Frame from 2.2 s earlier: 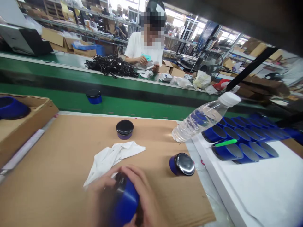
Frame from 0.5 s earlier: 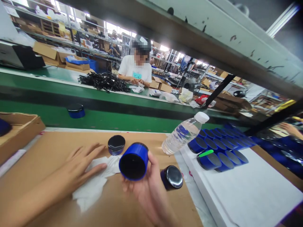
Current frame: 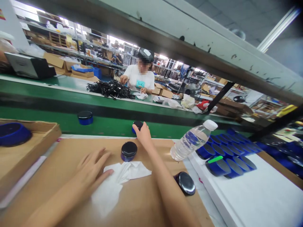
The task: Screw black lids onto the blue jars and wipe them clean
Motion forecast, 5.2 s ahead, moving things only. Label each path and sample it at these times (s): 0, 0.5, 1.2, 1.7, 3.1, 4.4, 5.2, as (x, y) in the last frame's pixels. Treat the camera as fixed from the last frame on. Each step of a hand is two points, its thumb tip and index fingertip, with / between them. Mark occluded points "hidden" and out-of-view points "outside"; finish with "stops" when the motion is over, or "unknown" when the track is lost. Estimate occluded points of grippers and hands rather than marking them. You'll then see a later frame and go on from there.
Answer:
blue jar with black lid: (137, 128) (134, 127) (134, 127) (134, 127) hidden (118, 127) (118, 127)
blue jar with black lid: (129, 151) (133, 159) (120, 176) (115, 161) (112, 159) (120, 172) (127, 191)
left hand: (110, 167)/(111, 155) (113, 172)/(114, 145) (119, 182)/(113, 163) (119, 169)/(110, 154) (119, 165)/(107, 150) (123, 178)/(117, 158) (119, 189)/(127, 174)
right hand: (133, 125)/(137, 122) (122, 165)/(135, 143) (142, 150)/(138, 149) (136, 124)/(137, 124) unknown

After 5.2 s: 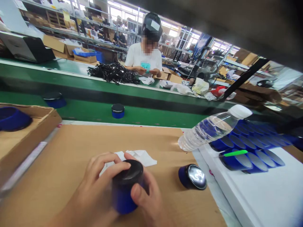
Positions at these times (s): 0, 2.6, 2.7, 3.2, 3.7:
blue jar with black lid: (127, 185) (124, 178) (123, 179) (128, 180) (135, 181)
left hand: (118, 181)/(126, 166) (122, 181)/(128, 160) (121, 182)/(128, 160) (121, 188)/(128, 162) (121, 189)/(133, 169)
right hand: (134, 186)/(126, 157) (133, 220)/(129, 217) (175, 201)/(154, 216) (123, 197)/(144, 154) (114, 193)/(143, 152)

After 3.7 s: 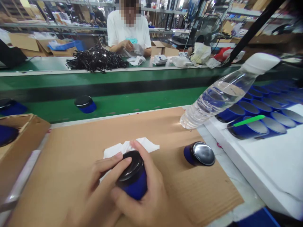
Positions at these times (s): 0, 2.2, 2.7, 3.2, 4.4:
blue jar with black lid: (131, 175) (132, 177) (132, 178) (132, 182) (130, 181)
right hand: (110, 192)/(135, 142) (134, 182)/(119, 181) (145, 174)/(121, 177) (138, 179)/(123, 173) (142, 149)/(120, 160)

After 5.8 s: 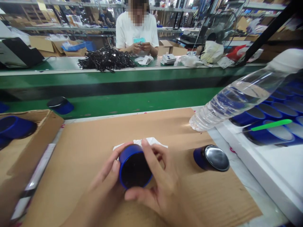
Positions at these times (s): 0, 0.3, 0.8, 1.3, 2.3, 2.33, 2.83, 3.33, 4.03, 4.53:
blue jar with black lid: (135, 168) (129, 163) (129, 175) (131, 172) (93, 144) (92, 143) (96, 141) (97, 145) (88, 146) (99, 220)
clear plastic bottle with white cap: (241, 95) (241, 95) (241, 95) (241, 95) (228, 99) (220, 100) (180, 132) (175, 130) (206, 100) (229, 101)
left hand: (121, 157)/(133, 145) (111, 150)/(127, 145) (111, 161)/(123, 150) (117, 157)/(128, 152) (75, 136)/(93, 127) (75, 135)/(92, 126) (78, 135)/(93, 125) (81, 135)/(94, 127) (64, 150)/(98, 127) outside/(103, 182)
right hand: (120, 197)/(140, 140) (112, 207)/(108, 193) (123, 196)/(140, 147) (131, 196)/(133, 148) (202, 102)/(252, 60) (199, 104)/(241, 60) (177, 137)/(147, 136) (164, 135)/(139, 138) (190, 104)/(232, 54) (148, 150)/(142, 134)

